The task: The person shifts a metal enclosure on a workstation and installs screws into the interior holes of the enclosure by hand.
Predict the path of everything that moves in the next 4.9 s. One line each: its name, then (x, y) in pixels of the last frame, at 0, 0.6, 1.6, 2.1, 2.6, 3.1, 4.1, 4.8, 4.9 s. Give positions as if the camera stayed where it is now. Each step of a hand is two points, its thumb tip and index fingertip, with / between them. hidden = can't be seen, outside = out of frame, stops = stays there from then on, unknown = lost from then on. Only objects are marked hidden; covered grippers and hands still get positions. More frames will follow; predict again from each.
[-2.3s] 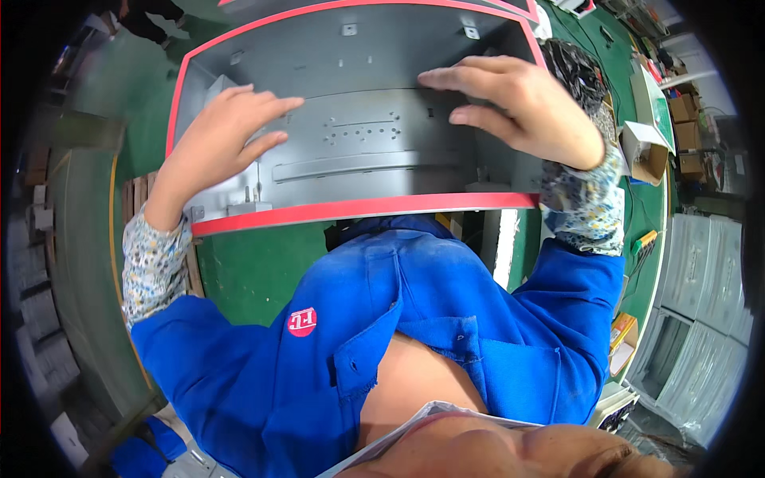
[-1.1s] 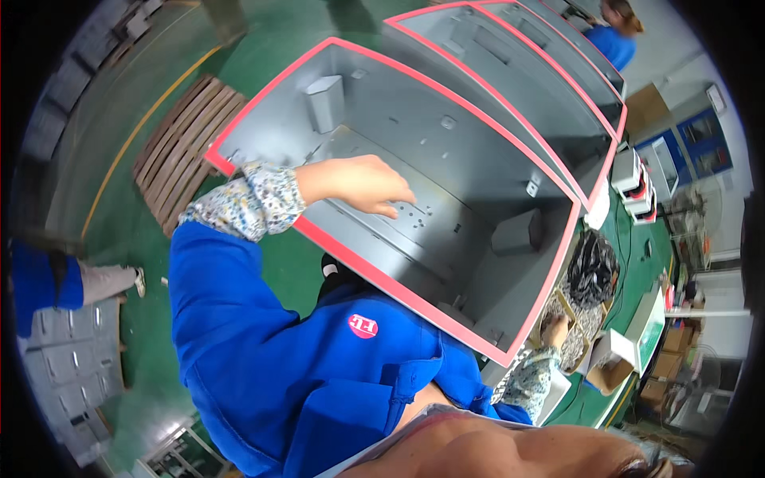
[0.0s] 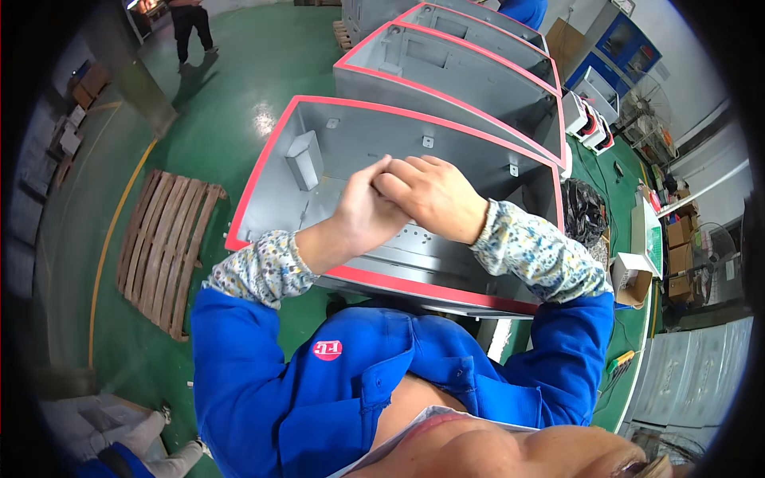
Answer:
handful of small metal screws: (385, 189) (315, 136) (301, 134) (304, 132) (314, 136) (340, 168) (346, 179) (352, 188) (353, 189)
left hand: (389, 158)/(414, 172) (324, 123)/(339, 125) (302, 113)/(309, 111) (302, 113)/(312, 112) (310, 112)/(322, 109) (348, 149)/(359, 153) (361, 157)/(369, 162) (362, 164)/(371, 176) (363, 169)/(372, 176)
right hand: (404, 199)/(387, 182) (395, 125)/(387, 117) (339, 129)/(333, 127) (333, 125)/(335, 124) (323, 128)/(321, 124) (428, 138)/(430, 138) (430, 147)/(434, 146) (442, 164)/(436, 157) (492, 159)/(491, 154)

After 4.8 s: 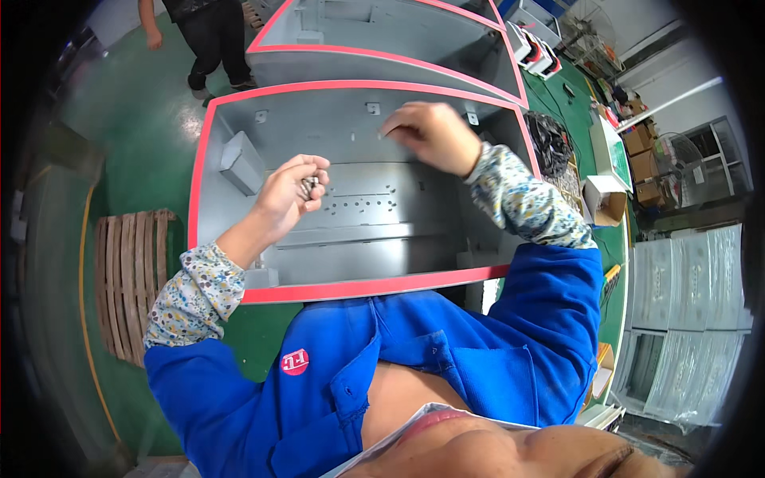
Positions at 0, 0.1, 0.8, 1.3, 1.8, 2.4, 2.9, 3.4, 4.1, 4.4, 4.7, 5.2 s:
handful of small metal screws: (307, 185) (308, 186) (307, 187) (312, 194) (311, 194) (312, 195) (312, 193) (315, 188) (351, 208) (346, 221) (342, 238) (330, 225)
left hand: (312, 156)/(325, 165) (314, 161)/(326, 165) (314, 158)/(329, 166) (321, 162)/(331, 174) (326, 168)/(334, 172) (328, 169)/(334, 172) (326, 166)/(332, 170) (325, 162)/(336, 174) (360, 175)/(356, 210) (358, 187)/(358, 221) (360, 219)/(366, 227) (346, 202)/(355, 207)
right hand: (401, 134)/(393, 127) (452, 115)/(450, 109) (483, 120)/(479, 118) (473, 119)/(482, 122) (470, 118)/(482, 121) (467, 119)/(477, 120) (452, 124)/(461, 125) (447, 126)/(456, 129) (373, 202)/(371, 194) (375, 203)/(374, 198) (428, 155)/(425, 149) (509, 179)/(504, 171)

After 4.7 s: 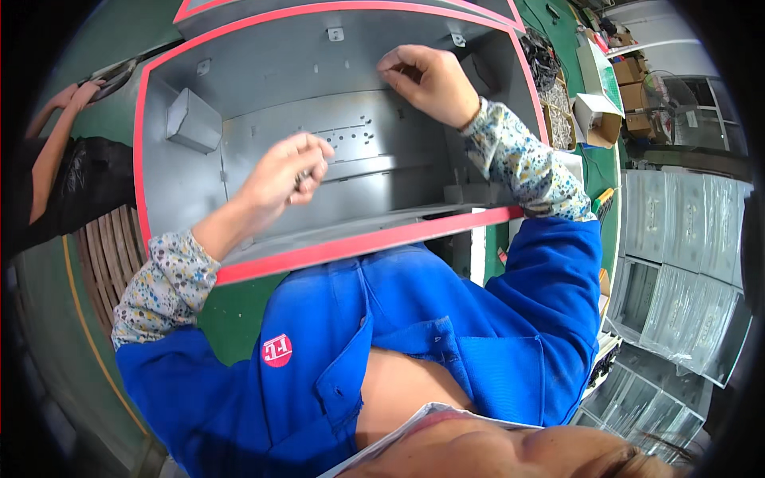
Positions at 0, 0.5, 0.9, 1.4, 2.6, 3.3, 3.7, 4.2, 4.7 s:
gray metal enclosure with red rim: (335, 137) (335, 137) (335, 137) (335, 137) (317, 138) (291, 148) (307, 143) (311, 135) (318, 129)
handful of small metal screws: (302, 178) (287, 166) (288, 167) (291, 166) hidden hidden hidden hidden hidden
left hand: (320, 154)/(328, 161) (301, 138)/(313, 142) (302, 141)/(314, 148) (302, 138)/(317, 147) (305, 118)/(324, 127) (364, 133)/(365, 123) (341, 84)/(340, 75) (366, 128)/(368, 123) (407, 162)/(408, 159)
right hand: (391, 72)/(387, 66) (490, 93)/(484, 84) (525, 172)/(523, 167) (520, 183)/(525, 182) (498, 187)/(505, 172) (440, 200)/(449, 191) (445, 184)/(453, 176) (477, 184)/(483, 182) (488, 211)/(487, 204)

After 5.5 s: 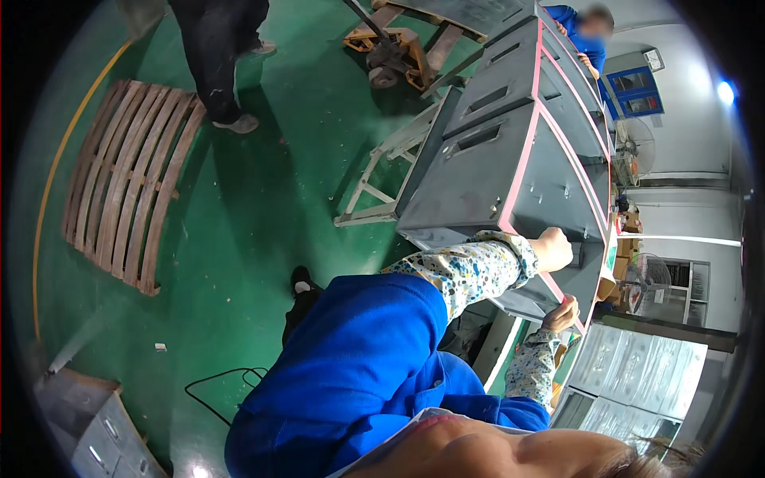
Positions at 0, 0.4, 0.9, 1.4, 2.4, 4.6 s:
gray metal enclosure with red rim: (512, 209) (513, 217) (514, 221) (513, 222) (530, 236) (547, 233)
right hand: (570, 299)/(563, 297) (569, 301)/(561, 299) (571, 305)/(562, 301) (562, 327)/(576, 320) (450, 259)/(453, 261) (460, 285)/(447, 278)

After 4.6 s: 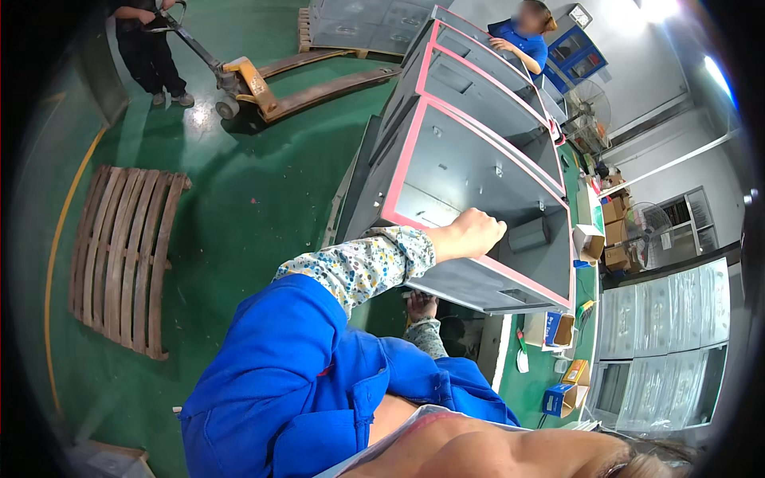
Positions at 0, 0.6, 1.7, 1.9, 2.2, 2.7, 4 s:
right hand: (438, 294)/(423, 291) (434, 299)/(418, 294) (427, 295)/(412, 292) stops

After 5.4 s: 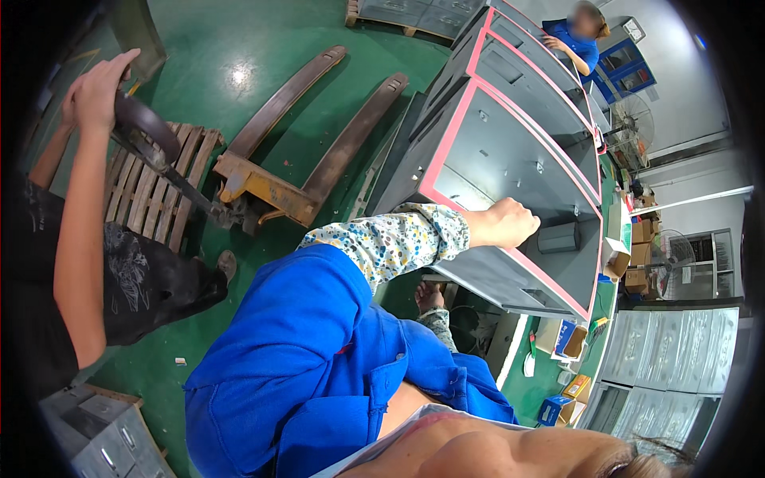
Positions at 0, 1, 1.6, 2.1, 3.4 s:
gray metal enclosure with red rim: (502, 198) (502, 198) (502, 198) (502, 198) (506, 218)
left hand: (518, 230)/(522, 225) (520, 230)/(521, 226) (519, 231)/(522, 227) (515, 231)/(518, 226) (493, 196)/(492, 194)
right hand: (439, 284)/(425, 279) (438, 284)/(423, 281) (437, 283)/(423, 281) (458, 299)/(443, 289) unknown

